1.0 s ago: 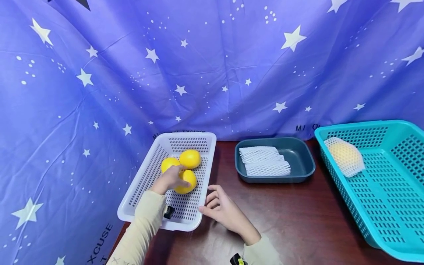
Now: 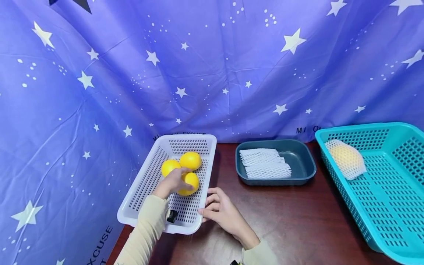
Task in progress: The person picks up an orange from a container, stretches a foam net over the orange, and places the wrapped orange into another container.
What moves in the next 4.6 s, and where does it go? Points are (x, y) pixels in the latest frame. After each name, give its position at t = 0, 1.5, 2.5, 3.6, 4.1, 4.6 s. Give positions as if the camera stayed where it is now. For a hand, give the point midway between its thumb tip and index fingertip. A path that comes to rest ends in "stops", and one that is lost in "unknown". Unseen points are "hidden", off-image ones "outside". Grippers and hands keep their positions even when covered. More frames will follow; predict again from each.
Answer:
orange: (189, 184) (200, 180) (224, 190) (252, 205) (257, 207) (263, 211)
left hand: (198, 180) (209, 175) (232, 186) (258, 205) (263, 208) (268, 212)
right hand: (206, 202) (217, 189) (228, 193) (258, 206) (264, 208) (270, 211)

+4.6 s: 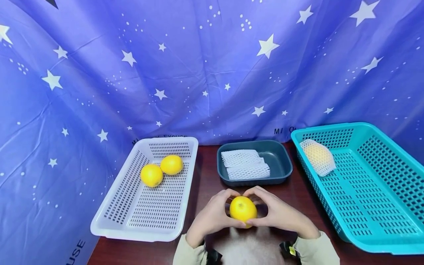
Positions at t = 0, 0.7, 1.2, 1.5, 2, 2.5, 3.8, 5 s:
right hand: (250, 210) (253, 211) (253, 211) (254, 211) (260, 184) (265, 172) (270, 169) (275, 169)

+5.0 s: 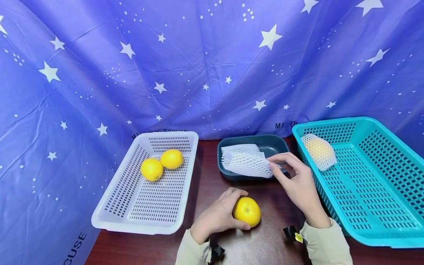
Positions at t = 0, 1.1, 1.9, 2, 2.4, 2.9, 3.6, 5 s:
white foam net sleeve: (250, 165) (239, 190) (252, 200) (251, 202) (261, 207) (265, 206) (254, 203) (247, 200)
left hand: (255, 211) (242, 184) (248, 195) (248, 195) (254, 204) (249, 200) (244, 192) (238, 201)
right hand: (275, 164) (260, 176) (253, 190) (254, 190) (258, 191) (257, 188) (255, 190) (263, 199)

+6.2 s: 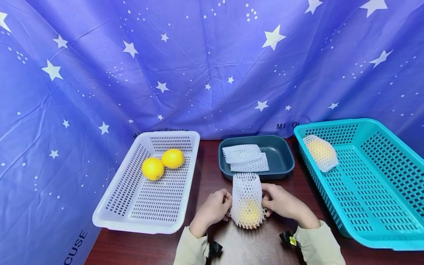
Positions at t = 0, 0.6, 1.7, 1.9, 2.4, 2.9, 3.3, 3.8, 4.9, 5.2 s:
orange: (248, 213) (248, 213) (249, 213) (248, 212) (248, 211) (248, 211) (248, 210) (247, 206) (247, 191) (246, 185)
white foam net sleeve: (248, 199) (250, 199) (248, 205) (248, 206) (248, 207) (248, 209) (248, 208) (247, 204) (247, 192) (246, 187)
left hand: (237, 202) (252, 194) (254, 211) (254, 212) (253, 214) (251, 217) (250, 216) (249, 214) (251, 201) (250, 196)
right hand: (263, 199) (263, 198) (259, 204) (260, 205) (260, 205) (258, 209) (257, 208) (258, 205) (261, 192) (261, 184)

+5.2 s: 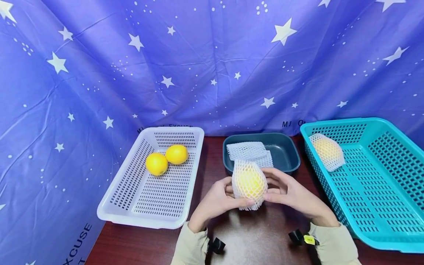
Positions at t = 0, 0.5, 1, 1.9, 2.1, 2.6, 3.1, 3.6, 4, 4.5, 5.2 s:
orange: (250, 183) (254, 182) (255, 181) (267, 175) (273, 173) (292, 167) (313, 164) (331, 159) (348, 148) (366, 136) (369, 151)
white foam net sleeve: (250, 185) (253, 182) (255, 182) (266, 177) (271, 175) (290, 169) (311, 167) (327, 162) (344, 152) (363, 140) (368, 154)
left hand: (254, 194) (257, 189) (253, 181) (266, 175) (271, 174) (287, 170) (308, 167) (321, 175) (332, 186) (340, 193) (343, 196)
right hand: (265, 182) (262, 178) (264, 175) (273, 170) (278, 169) (296, 161) (319, 154) (335, 155) (353, 146) (376, 133) (382, 152)

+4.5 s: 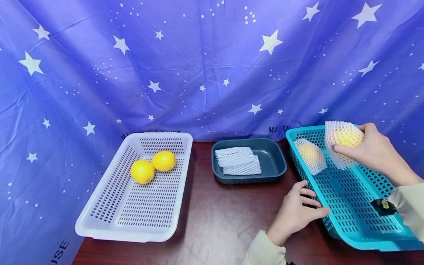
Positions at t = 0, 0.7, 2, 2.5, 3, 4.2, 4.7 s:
orange: (346, 140) (348, 154) (340, 158) stops
white foam net sleeve: (343, 144) (347, 157) (340, 159) stops
left hand: (325, 194) (327, 198) (327, 200) (313, 193) (292, 184) (253, 178) (246, 177)
right hand: (354, 137) (359, 155) (333, 139) (318, 147) (301, 157) (275, 174) (265, 178)

